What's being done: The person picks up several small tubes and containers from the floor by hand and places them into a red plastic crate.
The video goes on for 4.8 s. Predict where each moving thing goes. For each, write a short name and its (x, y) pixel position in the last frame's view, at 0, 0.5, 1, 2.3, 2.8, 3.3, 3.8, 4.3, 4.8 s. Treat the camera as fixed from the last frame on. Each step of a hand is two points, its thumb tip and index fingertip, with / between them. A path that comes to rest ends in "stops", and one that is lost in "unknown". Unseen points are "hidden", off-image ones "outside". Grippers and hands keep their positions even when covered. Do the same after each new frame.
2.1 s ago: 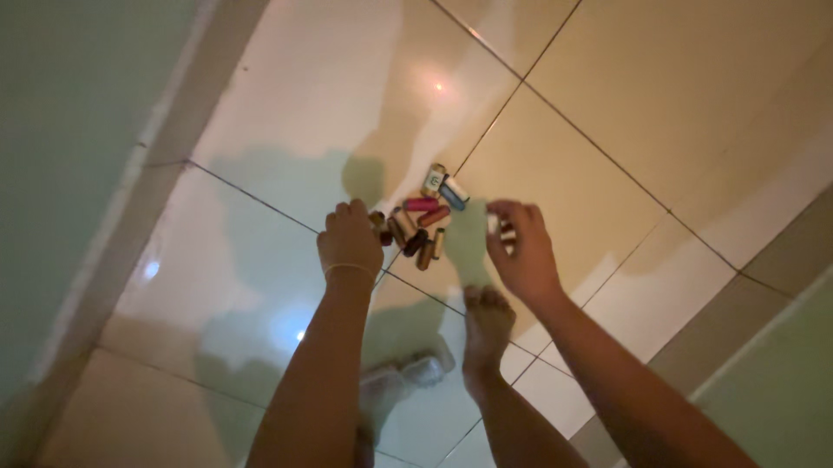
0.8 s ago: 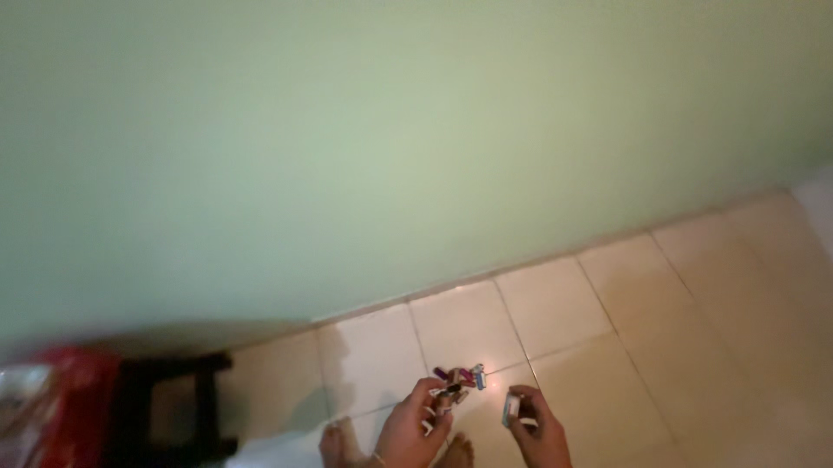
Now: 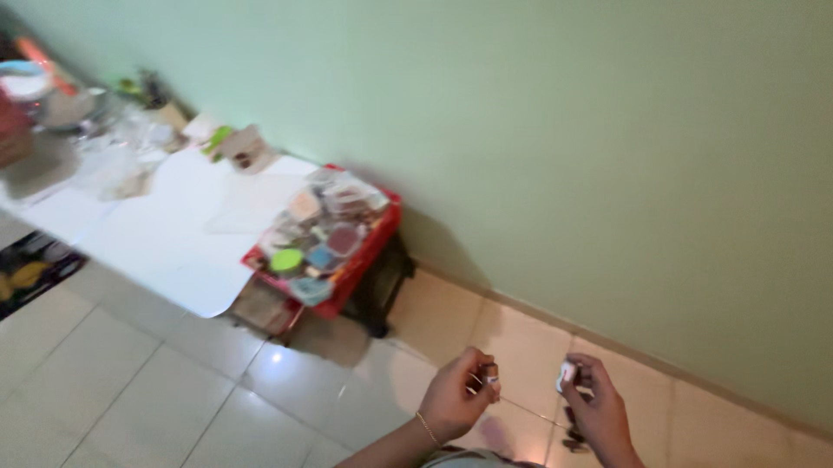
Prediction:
white thread spool: (566, 376) (399, 335) (310, 303) (282, 206) (280, 197) stops
brown thread spool with label: (491, 378) (315, 384) (227, 364) (199, 214) (253, 214) (274, 212) (283, 209) (277, 206) (277, 206)
left hand: (497, 385)/(491, 370) (296, 392)/(294, 375) (201, 363)/(196, 354) (180, 190)/(178, 187) (240, 199)/(237, 196) (245, 208)/(251, 204) (205, 198)/(214, 196) (208, 204)/(218, 198) (263, 257)/(276, 250)
right hand: (564, 384)/(572, 363) (390, 343)/(395, 319) (300, 308)/(301, 287) (273, 211)/(275, 195) (229, 198)/(236, 178) (249, 202)/(259, 194) (264, 201)/(270, 191) (256, 207)/(262, 196) (298, 298)/(311, 290)

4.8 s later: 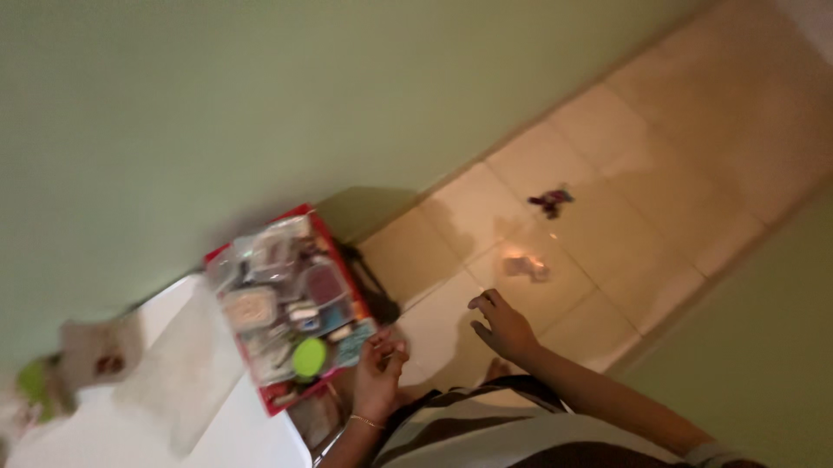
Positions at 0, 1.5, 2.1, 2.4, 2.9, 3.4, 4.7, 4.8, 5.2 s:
left hand: (402, 350)/(390, 336) (605, 190)/(596, 181) (618, 141)/(605, 134) (601, 153)/(583, 153) (547, 213)/(540, 213) (524, 254)/(518, 254) (523, 250)/(521, 251) (524, 243)/(522, 245) (556, 195)/(557, 192)
right hand: (473, 326)/(472, 308) (683, 261)/(690, 250) (724, 244)/(727, 233) (739, 220)/(737, 209) (675, 210)/(672, 202) (612, 220)/(608, 214) (598, 224)/(594, 218) stops

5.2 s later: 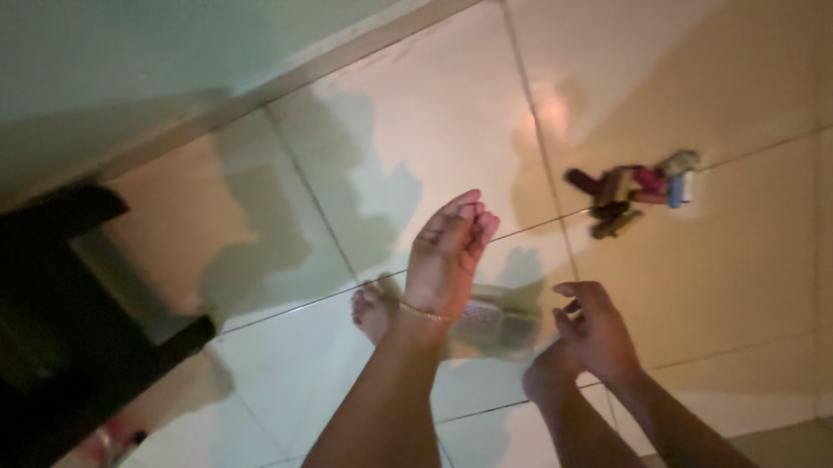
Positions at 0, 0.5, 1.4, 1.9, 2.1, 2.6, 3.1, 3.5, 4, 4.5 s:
white thread spool with blue core: (687, 187) (687, 187) (655, 165) (659, 177) (626, 235) (548, 305) (543, 313) (798, 412) hidden hidden
clear plastic box of silver beads: (515, 330) (515, 330) (515, 330) (515, 330) (515, 330) (515, 330) (508, 323) (636, 387) hidden hidden
small bead: (475, 214) (608, 211) (596, 209) (588, 211) (588, 212) (584, 215) (561, 222) (722, 310) hidden hidden
left hand: (464, 213)/(474, 198) (594, 219)/(614, 198) (582, 210)/(605, 195) (576, 212)/(596, 197) (575, 215)/(595, 199) (573, 217)/(593, 204) (548, 224)/(567, 210) (716, 333)/(716, 273) unknown
right hand: (558, 314)/(560, 289) (572, 292)/(582, 271) (639, 184)/(652, 156) (636, 193)/(656, 173) (600, 247)/(613, 232) (524, 301)/(544, 291) (522, 316)/(541, 302) (659, 378)/(662, 374) unknown

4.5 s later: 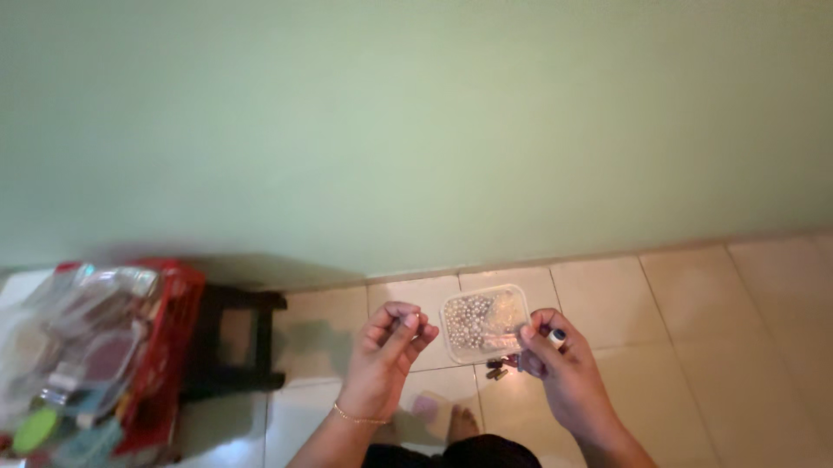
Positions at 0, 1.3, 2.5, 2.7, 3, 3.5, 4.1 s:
white thread spool with blue core: (556, 338) outside outside outside outside outside (32, 357)
clear plastic box of silver beads: (485, 322) outside outside outside outside outside (10, 370)
small bead: (416, 316) outside hidden hidden hidden hidden hidden
left hand: (410, 320)/(411, 317) outside outside outside outside outside outside
right hand: (527, 332)/(532, 333) outside (62, 380)/(74, 379) (65, 381)/(77, 377) (60, 383)/(75, 379) (40, 395)/(54, 392) (69, 360)/(74, 363)

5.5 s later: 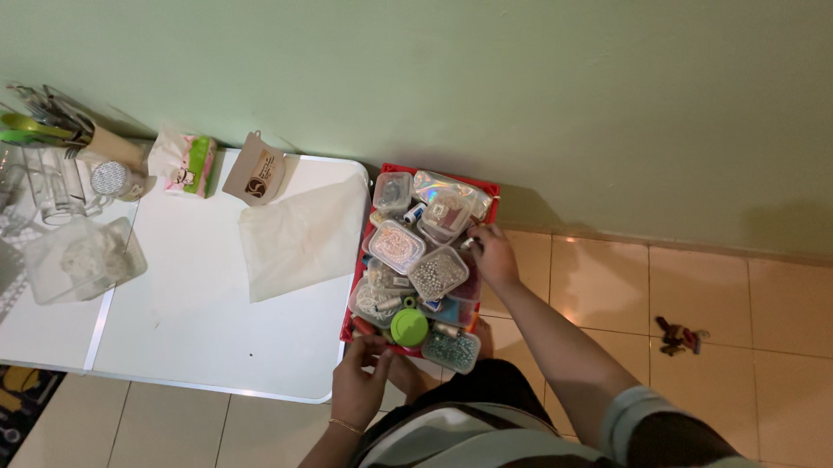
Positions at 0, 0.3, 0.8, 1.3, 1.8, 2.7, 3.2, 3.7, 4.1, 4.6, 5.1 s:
gold thread spool with label: hidden hidden hidden hidden hidden (708, 340) (708, 340) (708, 340) (708, 340) (725, 343) (725, 342)
left hand: (389, 353)/(382, 342) (387, 355)/(381, 344) (378, 354)/(375, 344) (451, 369)/(448, 356) (619, 455)/(614, 440) (788, 437)/(783, 425) outside outside (811, 369)/(805, 362) (734, 341)/(738, 328) (711, 329)/(715, 324)
right hand: (473, 245)/(472, 234) (477, 241)/(473, 232) (504, 273)/(504, 258) (552, 362)/(559, 349) outside outside outside outside (829, 392)/(826, 385) (759, 345)/(756, 341) (760, 341)/(755, 341)

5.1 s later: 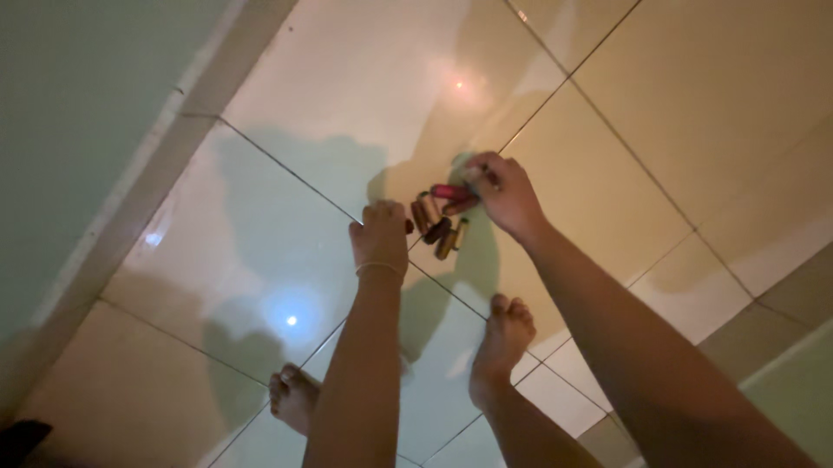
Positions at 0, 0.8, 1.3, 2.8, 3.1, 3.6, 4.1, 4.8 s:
dark red thread spool: (404, 226) (382, 449) hidden outside outside outside outside outside
gold thread spool with label: (476, 172) outside hidden hidden outside outside outside outside

